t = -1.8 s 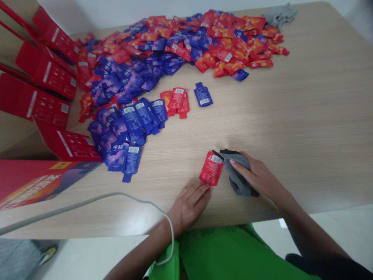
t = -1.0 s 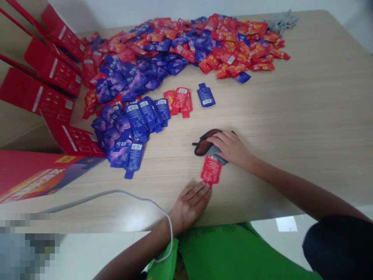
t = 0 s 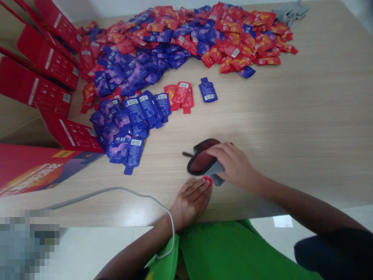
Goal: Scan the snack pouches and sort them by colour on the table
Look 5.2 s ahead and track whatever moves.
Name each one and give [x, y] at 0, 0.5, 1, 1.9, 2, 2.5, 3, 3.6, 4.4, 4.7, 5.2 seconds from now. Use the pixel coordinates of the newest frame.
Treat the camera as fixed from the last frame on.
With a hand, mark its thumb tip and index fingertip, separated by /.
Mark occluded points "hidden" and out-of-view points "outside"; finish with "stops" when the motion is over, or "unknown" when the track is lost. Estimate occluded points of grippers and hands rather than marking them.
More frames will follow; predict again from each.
grey cloth with dark red lining: [208, 160] [222, 131] [252, 141] [253, 143] [252, 143] [249, 143] [250, 144] [246, 142] [245, 141] [248, 141] [253, 138]
red snack pouch: [208, 180] [212, 164] [214, 164] [178, 97] [176, 91] [173, 94] stops
blue snack pouch: hidden hidden hidden hidden hidden hidden hidden hidden hidden [205, 89] [211, 170]
left hand: [208, 197]/[213, 191] [210, 195]/[214, 189] [224, 184]/[215, 162] [178, 106]/[171, 100] [177, 96]/[169, 91] [178, 102]/[174, 96] [177, 81]/[176, 81] [181, 62]/[177, 54] [175, 41]/[176, 46] [200, 81]/[200, 95] [210, 172]/[206, 150]
right hand: [212, 163]/[206, 151] [224, 138]/[220, 126] [250, 140]/[254, 129] [250, 138]/[251, 128] [250, 138]/[251, 128] [248, 139]/[248, 130] [249, 138]/[248, 130] [245, 138]/[244, 129] [244, 137]/[243, 128] [247, 135]/[246, 127] [251, 134]/[251, 125]

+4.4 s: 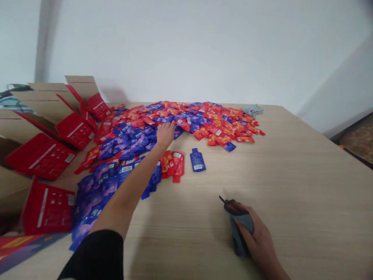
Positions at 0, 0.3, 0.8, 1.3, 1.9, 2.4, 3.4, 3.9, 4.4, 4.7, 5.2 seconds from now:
grey cloth with dark red lining: [240, 226] [243, 227] [247, 226] [249, 227] [227, 257] [216, 228] outside [216, 230] outside [220, 221] [256, 229]
blue snack pouch: hidden [194, 169] [200, 278] outside outside outside [219, 258] outside outside outside outside
left hand: [175, 128]/[176, 129] [190, 164]/[191, 172] outside/[195, 239] outside outside outside outside outside outside outside [221, 277]/[213, 251]
right hand: [238, 221]/[236, 207] [240, 220]/[239, 206] [244, 220]/[243, 205] [244, 220]/[245, 206] [229, 272]/[224, 245] [219, 239]/[212, 219] outside [218, 241]/[212, 221] outside [221, 230]/[217, 212] [253, 226]/[257, 209]

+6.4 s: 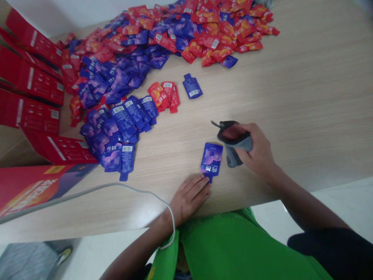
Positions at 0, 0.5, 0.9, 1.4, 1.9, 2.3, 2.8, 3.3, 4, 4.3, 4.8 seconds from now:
grey cloth with dark red lining: [234, 142] [211, 136] [204, 173] [212, 128] [205, 143] [202, 168] [207, 132] [247, 130] [246, 131] [245, 133] [244, 135]
blue snack pouch: [212, 160] [210, 161] [210, 151] [210, 160] [208, 164] [208, 162] [208, 160] [208, 159] [173, 143] [130, 119] [118, 117]
left hand: [207, 197]/[212, 187] [207, 197]/[212, 189] [207, 196]/[212, 190] [207, 196]/[212, 189] [207, 195]/[213, 188] [207, 195]/[211, 190] [208, 194]/[212, 188] [225, 174]/[208, 154] [167, 146]/[161, 136] [128, 124]/[123, 119] [124, 119]/[113, 112]
right hand: [232, 146]/[231, 131] [213, 141]/[207, 130] [208, 174]/[200, 166] [213, 136]/[208, 122] [208, 148]/[201, 138] [209, 169]/[199, 159] [209, 139]/[203, 128] [242, 128]/[248, 117] [242, 126]/[247, 116] [241, 127]/[245, 118] [239, 128]/[242, 120]

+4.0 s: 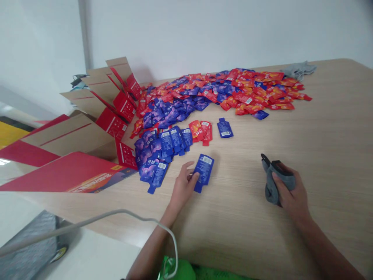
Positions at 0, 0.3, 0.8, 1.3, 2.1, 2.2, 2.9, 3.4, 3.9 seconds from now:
grey cloth with dark red lining: [277, 180] [277, 182] [275, 183] [274, 183] [273, 183] [273, 183] [268, 182] stops
blue snack pouch: [203, 170] [176, 143] [165, 138] [171, 139] hidden hidden hidden hidden hidden
left hand: [198, 172]/[194, 162] [175, 147]/[170, 142] [169, 141]/[164, 135] [174, 147]/[170, 142] [187, 117]/[186, 114] [187, 114]/[185, 110] [185, 119]/[183, 114] [185, 118]/[182, 113] [193, 115]/[195, 115]
right hand: [273, 174]/[279, 164] [271, 174]/[277, 166] [270, 175]/[273, 167] [269, 176]/[271, 168] [268, 176]/[269, 167] [268, 175]/[269, 167] [265, 175]/[264, 167] stops

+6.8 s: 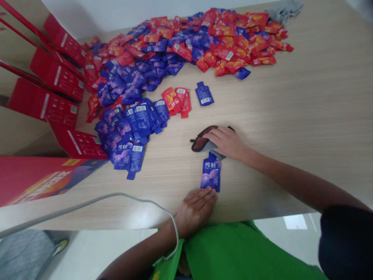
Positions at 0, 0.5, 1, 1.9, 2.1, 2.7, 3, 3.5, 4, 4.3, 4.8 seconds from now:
grey cloth with dark red lining: [209, 141] [208, 167] [203, 189] [210, 149] [234, 125] [262, 143] [262, 143] [254, 145] [226, 153] [235, 147] [234, 139]
blue snack pouch: [211, 173] [210, 184] [211, 163] [211, 174] [211, 171] [211, 174] [222, 164] [225, 167] [219, 171] [221, 169] [222, 167]
left hand: [212, 206]/[219, 199] [211, 206]/[218, 200] [210, 206]/[214, 200] [213, 205]/[219, 199] [217, 199]/[220, 190] [219, 162]/[216, 149] [224, 171]/[228, 169] [211, 198]/[214, 188] [212, 199]/[216, 190] [215, 201]/[218, 192] [215, 198]/[218, 192]
right hand: [211, 147]/[204, 137] [208, 173]/[202, 164] [208, 191]/[200, 184] [212, 157]/[206, 146] [233, 127]/[234, 114] [259, 139]/[265, 128] [260, 139]/[265, 128] [252, 146]/[255, 132] [225, 159]/[223, 145] [233, 155]/[231, 138] [235, 144]/[234, 132]

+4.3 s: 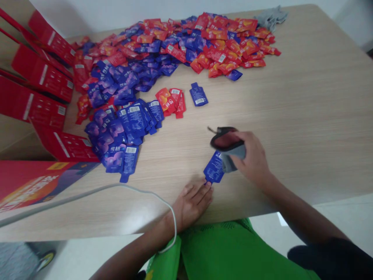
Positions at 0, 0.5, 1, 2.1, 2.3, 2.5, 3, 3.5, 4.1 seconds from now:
grey cloth with dark red lining: [228, 146] [228, 138] [254, 133] [247, 139] [245, 140] [244, 139] [244, 139] [244, 138] [250, 136]
blue snack pouch: [215, 168] [217, 166] [203, 158] [150, 132] stops
red snack pouch: [196, 66] [196, 66] [196, 66] [196, 66] [196, 66] [191, 58] [196, 62] [203, 67] [215, 167]
left hand: [210, 201]/[214, 192] [211, 198]/[213, 191] [208, 177]/[210, 169] [213, 92]/[213, 80] [209, 75]/[205, 64] [203, 70]/[200, 61] unknown
right hand: [226, 154]/[225, 137] [229, 144]/[227, 132] [253, 132]/[260, 120] [245, 134]/[245, 126] [244, 135]/[243, 126] [243, 134]/[242, 126] [242, 134]/[241, 125] [243, 134]/[241, 125] [247, 131]/[248, 122]

